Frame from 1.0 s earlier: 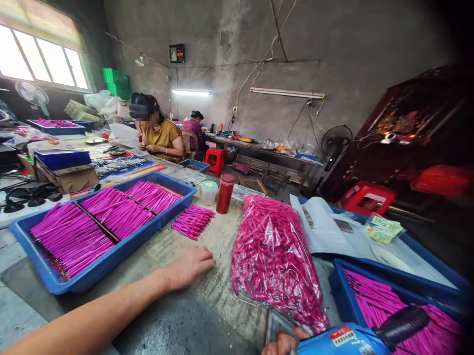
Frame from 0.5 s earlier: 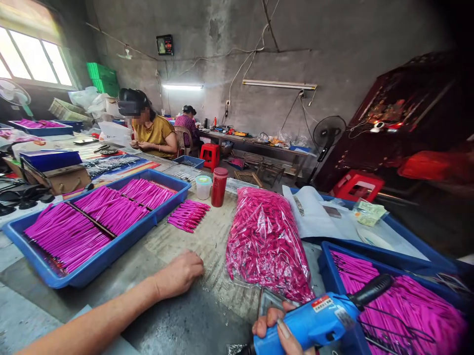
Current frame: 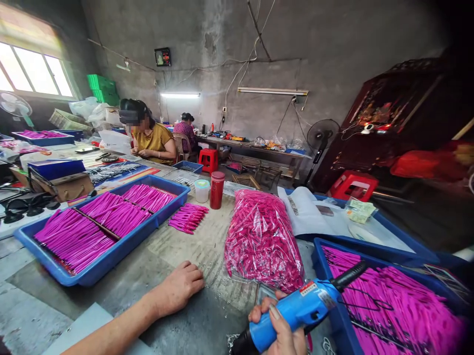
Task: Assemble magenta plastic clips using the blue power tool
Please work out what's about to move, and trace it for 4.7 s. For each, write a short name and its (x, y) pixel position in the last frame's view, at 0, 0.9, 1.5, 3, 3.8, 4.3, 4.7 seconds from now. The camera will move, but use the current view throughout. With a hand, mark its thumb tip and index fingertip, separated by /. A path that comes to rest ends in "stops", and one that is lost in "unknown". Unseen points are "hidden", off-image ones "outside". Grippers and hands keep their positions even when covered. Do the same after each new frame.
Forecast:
left hand: (199, 284)/(200, 291) (187, 284)/(193, 288) (193, 298)/(201, 299) (173, 298)/(186, 295) (174, 293)/(187, 293) (180, 295)/(193, 293) (183, 293)/(195, 290)

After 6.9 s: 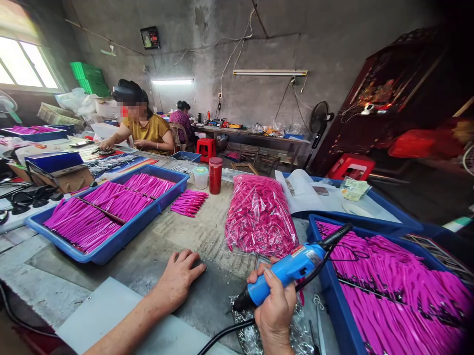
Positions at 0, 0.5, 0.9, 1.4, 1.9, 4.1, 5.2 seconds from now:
magenta plastic clip: hidden hidden hidden hidden hidden (190, 247) (188, 257)
left hand: (192, 272)/(206, 270) (196, 279)/(210, 273) (195, 279)/(208, 275) (198, 268)/(209, 266) (199, 269)/(209, 266) (186, 246)/(184, 252) (185, 261)/(184, 268)

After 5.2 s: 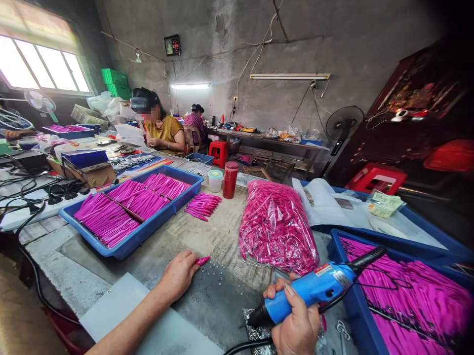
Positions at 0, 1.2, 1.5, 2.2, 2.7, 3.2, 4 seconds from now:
blue electric screwdriver: (310, 291) (310, 292) (311, 291) (229, 227) (223, 224) (222, 225) (215, 226)
right hand: (288, 283)/(294, 278) (287, 283)/(292, 279) (285, 282)/(293, 276) (211, 232)/(223, 225) (206, 228)/(217, 221) (204, 230)/(216, 222) (197, 234)/(208, 226)

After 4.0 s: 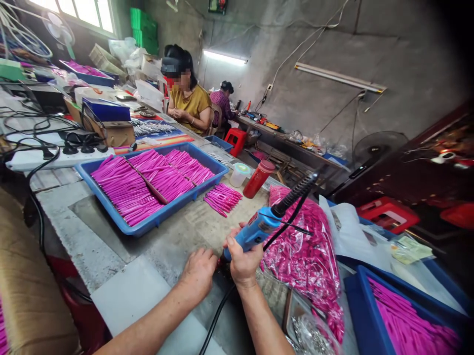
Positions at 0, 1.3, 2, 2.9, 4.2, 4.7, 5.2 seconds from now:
blue electric screwdriver: (252, 233) (279, 248) (267, 242) (261, 241) (347, 334) (344, 331) (343, 330)
left hand: (210, 264)/(214, 269) (214, 271)/(213, 279) (213, 271)/(213, 279) (213, 271)/(214, 279) (217, 268)/(213, 276) stops
right hand: (230, 237)/(241, 229) (256, 246)/(266, 239) (244, 241)/(255, 234) (239, 241)/(250, 234) (321, 317)/(323, 308) stops

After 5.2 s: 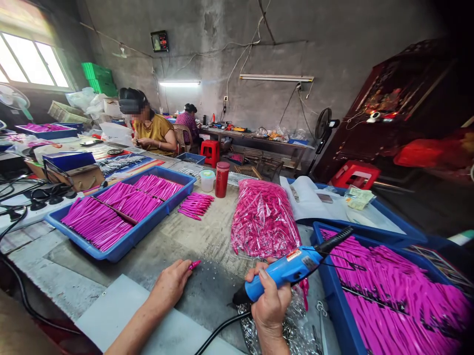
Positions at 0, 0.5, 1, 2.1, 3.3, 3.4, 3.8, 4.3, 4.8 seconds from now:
blue electric screwdriver: (282, 272) (282, 272) (282, 271) (282, 270) (283, 271) (283, 270) (282, 270) (257, 250) (222, 232)
magenta plastic clip: (194, 264) (194, 264) (194, 262) (195, 265) (198, 273) (198, 273) (198, 273) (191, 274) (186, 271)
left hand: (191, 269)/(193, 274) (191, 268)/(193, 275) (188, 269)/(192, 271) (185, 272)/(190, 270) (193, 276)/(190, 288) (193, 276)/(190, 288) (195, 275)/(190, 288) (194, 277)/(192, 289) (194, 281)/(194, 289)
right hand: (263, 268)/(271, 262) (264, 268)/(271, 263) (264, 267)/(271, 262) (264, 267)/(270, 262) (264, 268)/(272, 261) (264, 268)/(272, 262) (263, 268)/(271, 260) (236, 252)/(246, 245) (204, 237)/(215, 229)

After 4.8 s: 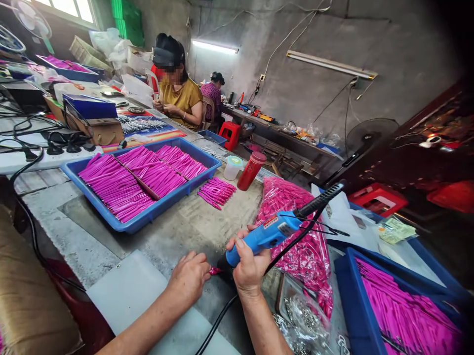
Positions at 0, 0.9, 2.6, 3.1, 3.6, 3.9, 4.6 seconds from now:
blue electric screwdriver: (262, 238) (257, 236) hidden hidden (326, 289) stops
magenta plastic clip: (213, 271) (212, 271) (183, 266) stops
magenta plastic clip: hidden hidden hidden (212, 206) (213, 235) (214, 245) (215, 248)
left hand: (208, 272)/(207, 280) (207, 273)/(206, 281) (193, 223)/(196, 228) (211, 204)/(212, 208) (211, 237)/(209, 241) (210, 248)/(209, 253) (209, 253)/(211, 253)

